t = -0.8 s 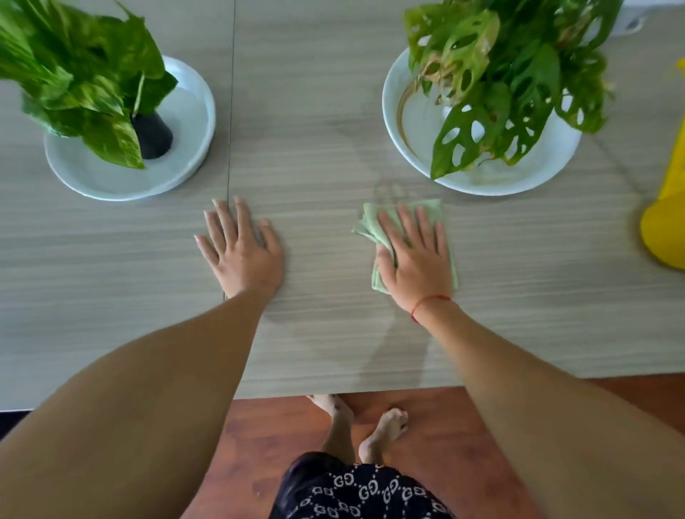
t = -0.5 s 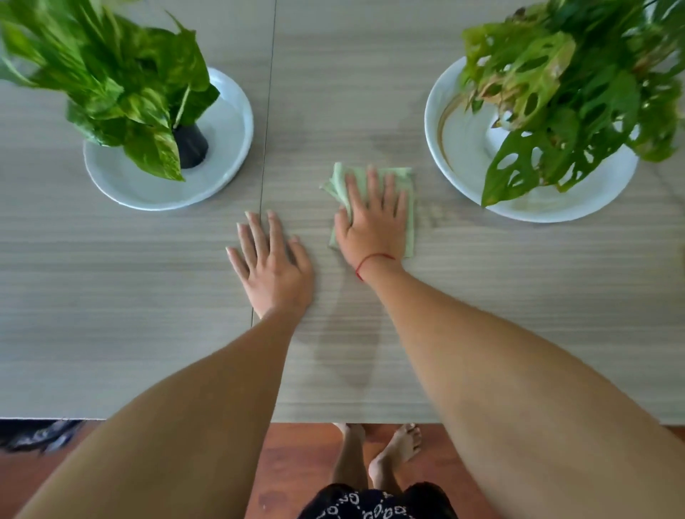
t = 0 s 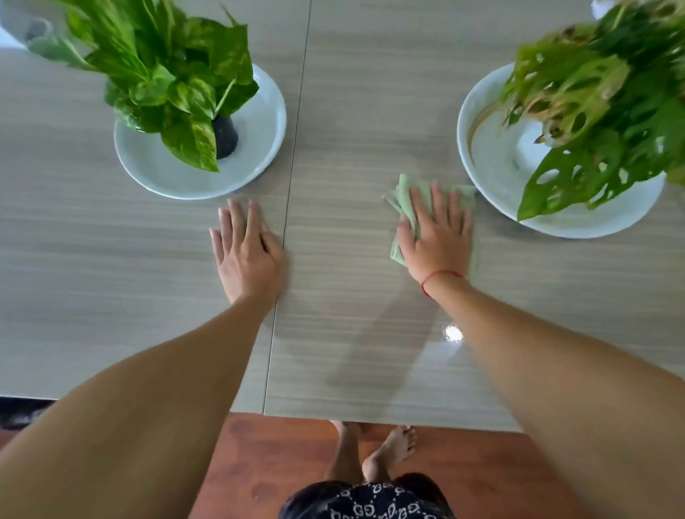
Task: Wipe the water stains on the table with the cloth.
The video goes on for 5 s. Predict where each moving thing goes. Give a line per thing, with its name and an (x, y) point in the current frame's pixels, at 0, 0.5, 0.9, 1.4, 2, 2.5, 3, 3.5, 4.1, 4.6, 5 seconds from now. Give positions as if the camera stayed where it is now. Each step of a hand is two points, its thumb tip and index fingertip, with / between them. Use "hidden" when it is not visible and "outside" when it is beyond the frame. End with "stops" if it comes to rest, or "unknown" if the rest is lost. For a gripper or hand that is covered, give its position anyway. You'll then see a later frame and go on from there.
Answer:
light green cloth: (432, 223) (368, 253) (336, 181) (412, 196) (336, 248) (334, 234) (299, 235) (298, 304) (244, 314) (367, 290) (439, 347)
left hand: (260, 230)/(249, 202) (258, 232)/(246, 203) (258, 233)/(247, 203) (210, 239)/(197, 211) (211, 238)/(198, 210) (205, 239)/(192, 208) (172, 272)/(147, 245) (159, 297)/(132, 272) (119, 297)/(107, 270) (202, 304)/(167, 278) (290, 289)/(268, 259)
right hand: (406, 224)/(416, 194) (345, 265)/(338, 230) (305, 185)/(317, 153) (384, 194)/(396, 164) (311, 260)/(309, 223) (302, 236)/(316, 200) (266, 244)/(275, 208) (269, 313)/(266, 273) (213, 330)/(204, 293) (333, 292)/(350, 252) (408, 351)/(417, 309)

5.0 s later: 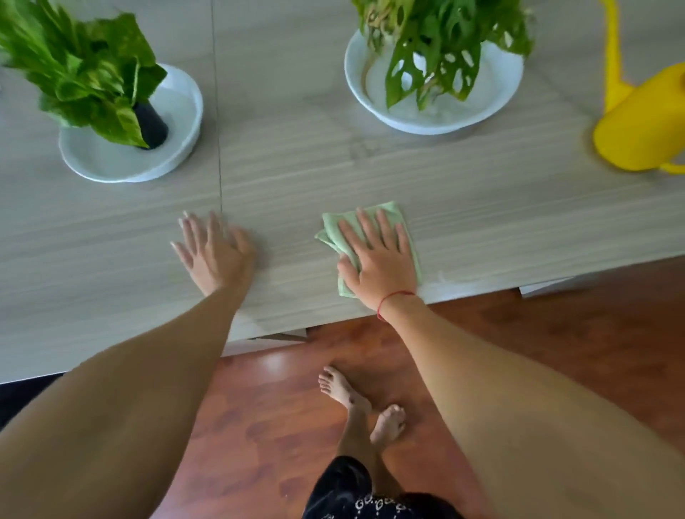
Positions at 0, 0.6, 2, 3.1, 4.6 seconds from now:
light green cloth: (370, 248) (399, 244) (528, 152) (487, 205) (180, 266)
left hand: (230, 230)/(208, 212) (340, 209)/(317, 177) (385, 157)/(360, 136) (453, 178)/(438, 179) (159, 250)/(130, 255)
right hand: (345, 258)/(344, 221) (370, 252)/(374, 215) (503, 149)/(516, 122) (479, 182)/(475, 164) (205, 245)/(222, 240)

